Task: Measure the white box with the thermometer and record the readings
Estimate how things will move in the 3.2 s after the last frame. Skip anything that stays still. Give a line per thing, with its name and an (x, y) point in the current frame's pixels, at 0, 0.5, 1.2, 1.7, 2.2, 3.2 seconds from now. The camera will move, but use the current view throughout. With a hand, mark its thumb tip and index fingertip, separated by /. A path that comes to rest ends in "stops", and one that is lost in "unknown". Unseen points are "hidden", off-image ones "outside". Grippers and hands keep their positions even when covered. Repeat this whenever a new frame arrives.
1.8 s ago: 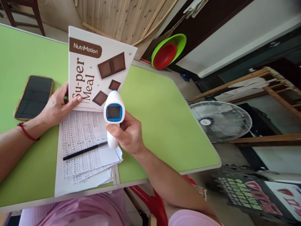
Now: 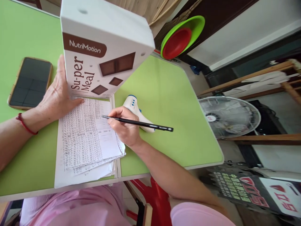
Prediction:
black pen: (138, 124) (130, 125) (130, 125) (130, 125) (130, 125) (135, 125)
left hand: (81, 102)/(69, 59) (82, 103)/(71, 67) (82, 100)/(69, 61) (82, 101)/(70, 61) (80, 102)/(66, 60) (81, 102)/(70, 59)
right hand: (108, 120)/(109, 119) (102, 122)/(105, 123) (104, 121)/(106, 124) (105, 122)/(107, 125) (105, 121)/(107, 125) (108, 121)/(112, 125)

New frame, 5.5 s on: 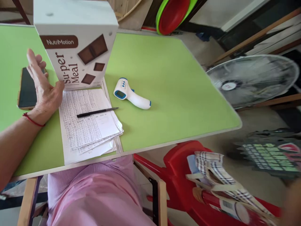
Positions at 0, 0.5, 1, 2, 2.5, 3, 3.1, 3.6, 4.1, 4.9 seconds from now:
white NutriMotion Super Meal box: (77, 47) (75, 46) (74, 45) (85, 46) (83, 47) (79, 42) (72, 41) (78, 48) (84, 49) (84, 49)
white and blue infrared thermometer: (131, 95) (131, 95) (131, 95) (101, 93) (99, 92) (109, 83) (112, 82) (122, 88) (120, 89) (120, 89)
black pen: (97, 112) (97, 112) (97, 112) (97, 112) (97, 112) (97, 112) (97, 112) (97, 112) (96, 112) (119, 104)

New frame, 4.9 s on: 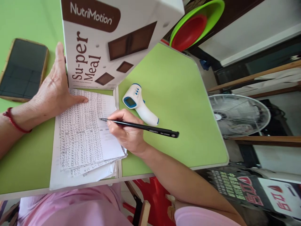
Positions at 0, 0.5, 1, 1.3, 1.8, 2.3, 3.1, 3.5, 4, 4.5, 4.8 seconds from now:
white NutriMotion Super Meal box: (112, 38) (112, 38) (112, 38) (112, 38) (112, 38) (112, 38) (112, 38) (112, 38) (112, 38) (107, 32) (99, 9)
black pen: (140, 127) (138, 129) (140, 127) (139, 128) (141, 127) (145, 126) (145, 127) (142, 127) (159, 137) (97, 130) (91, 131)
left hand: (89, 102)/(64, 44) (86, 101)/(68, 42) (83, 104)/(63, 43) (84, 104)/(65, 45) (84, 104)/(65, 45) (84, 104)/(64, 43) (86, 108)/(67, 47) (84, 110)/(65, 46) (82, 107)/(65, 46) (87, 78)/(78, 54) (86, 68)/(77, 54)
right hand: (108, 122)/(110, 124) (106, 123)/(108, 125) (108, 122)/(110, 123) (108, 123)/(110, 124) (110, 121)/(111, 123) (112, 121)/(113, 123) (113, 120)/(114, 124) (111, 120)/(113, 124) (124, 116)/(123, 117) (114, 125)/(108, 125) (130, 110)/(140, 99)

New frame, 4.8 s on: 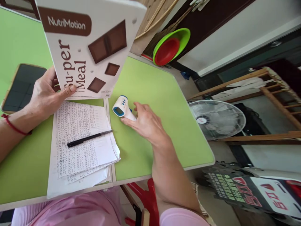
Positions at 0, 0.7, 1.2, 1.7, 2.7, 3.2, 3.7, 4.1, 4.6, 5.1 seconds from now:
white NutriMotion Super Meal box: (89, 50) (103, 65) (103, 64) (103, 65) (98, 62) (101, 66) stops
white and blue infrared thermometer: (126, 110) (113, 121) (110, 119) (111, 119) (124, 116) stops
black pen: (90, 138) (90, 138) (90, 138) (90, 138) (90, 138) (92, 127) (129, 134) (127, 136) stops
left hand: (81, 87)/(74, 75) (85, 96)/(81, 86) (85, 96)/(81, 86) (87, 99)/(80, 83) (76, 108)/(67, 70) (77, 109)/(69, 73) (78, 109)/(70, 72) (77, 109)/(69, 72) (78, 109)/(70, 71) (78, 109)/(72, 72)
right hand: (122, 118)/(130, 109) (101, 132)/(105, 131) (99, 128)/(104, 130) (99, 130)/(104, 127) (120, 122)/(125, 117) (106, 131)/(105, 133) (103, 133)/(104, 133) stops

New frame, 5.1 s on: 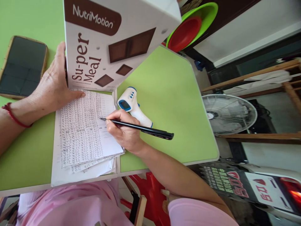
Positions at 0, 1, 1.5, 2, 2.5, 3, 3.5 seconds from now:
black pen: (137, 127) (139, 128) (141, 126) (144, 126) (140, 126) (140, 126) (149, 125)
right hand: (106, 122)/(107, 124) (107, 122)/(109, 125) (111, 120)/(112, 124) (111, 120)/(113, 124) (109, 121)/(111, 124) (109, 120)/(111, 124) (115, 117)/(115, 120)

